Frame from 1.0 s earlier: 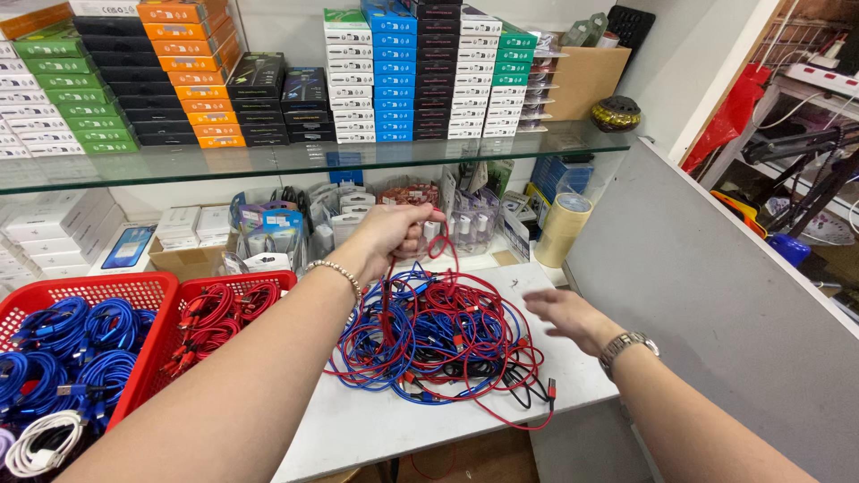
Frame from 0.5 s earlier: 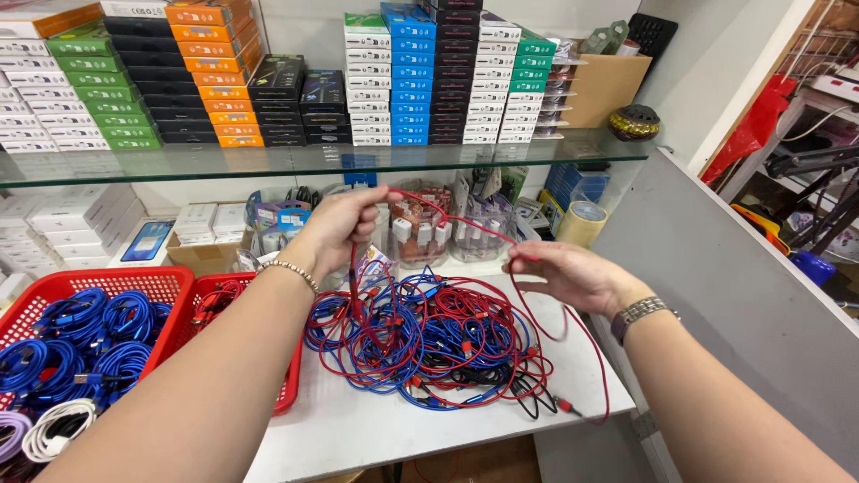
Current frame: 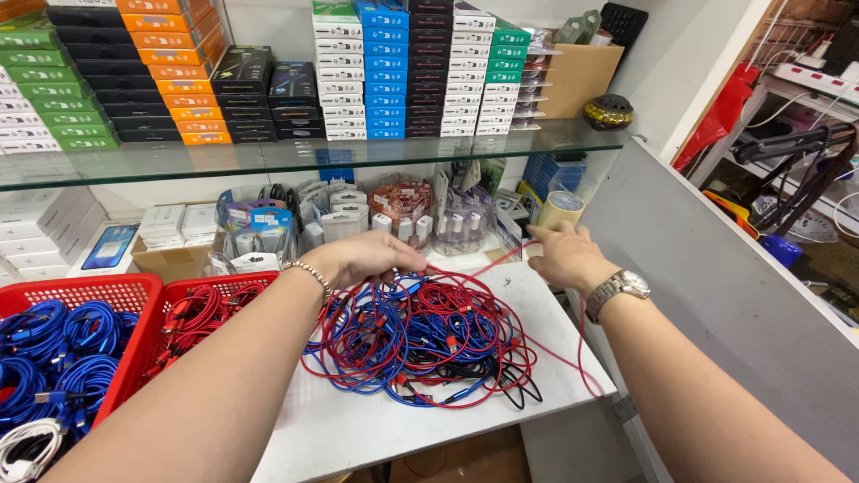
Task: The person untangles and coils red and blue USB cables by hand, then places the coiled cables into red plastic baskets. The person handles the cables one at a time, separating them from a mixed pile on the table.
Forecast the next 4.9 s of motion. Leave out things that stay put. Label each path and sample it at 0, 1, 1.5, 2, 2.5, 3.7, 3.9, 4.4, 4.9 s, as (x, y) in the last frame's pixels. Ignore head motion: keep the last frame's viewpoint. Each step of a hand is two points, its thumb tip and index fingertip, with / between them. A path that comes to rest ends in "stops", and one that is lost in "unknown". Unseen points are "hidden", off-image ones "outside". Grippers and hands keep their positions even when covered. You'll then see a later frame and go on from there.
red USB cable: (494, 263) (461, 237) (433, 252) (464, 276) (428, 250) (452, 241) (476, 263) (439, 258) (428, 227)
left hand: (422, 266)/(425, 272) (429, 229)/(436, 239) (325, 182)/(327, 186) (400, 265)/(396, 278) (385, 243)/(385, 265) (430, 258)/(440, 282) (462, 213)/(482, 234) (428, 246)/(426, 261) (454, 193)/(463, 195)
right hand: (519, 246)/(516, 234) (490, 241)/(479, 261) (534, 311)/(539, 339) (513, 291)/(508, 299) (474, 249)/(465, 247) (500, 223)/(487, 235) (502, 230)/(506, 246) (490, 253)/(477, 269) (440, 303)/(418, 323)

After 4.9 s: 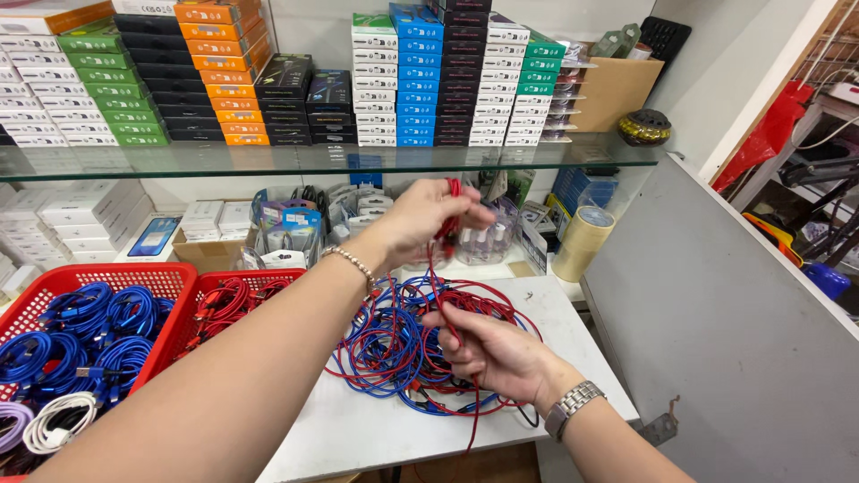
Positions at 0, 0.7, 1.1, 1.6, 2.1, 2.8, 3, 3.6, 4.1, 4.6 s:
red USB cable: (446, 231) (461, 223) (455, 271) (429, 214) (448, 246) (438, 267) (437, 276) (477, 269) (473, 279) (434, 283)
left hand: (473, 198)/(482, 201) (462, 179)/(484, 187) (469, 253)/(463, 290) (455, 197)/(462, 212) (433, 202)/(441, 222) (442, 241)/(447, 268) (452, 245)/(448, 274) (476, 282)/(473, 254) (460, 278)/(453, 251) (425, 278)/(418, 256)
right hand: (454, 306)/(431, 325) (470, 296)/(447, 304) (539, 240)/(532, 251) (449, 305)/(427, 317) (495, 282)/(483, 287) (466, 251)/(457, 260) (473, 266)/(459, 258) (505, 256)/(486, 266) (490, 280)/(495, 272) (450, 291)/(456, 276)

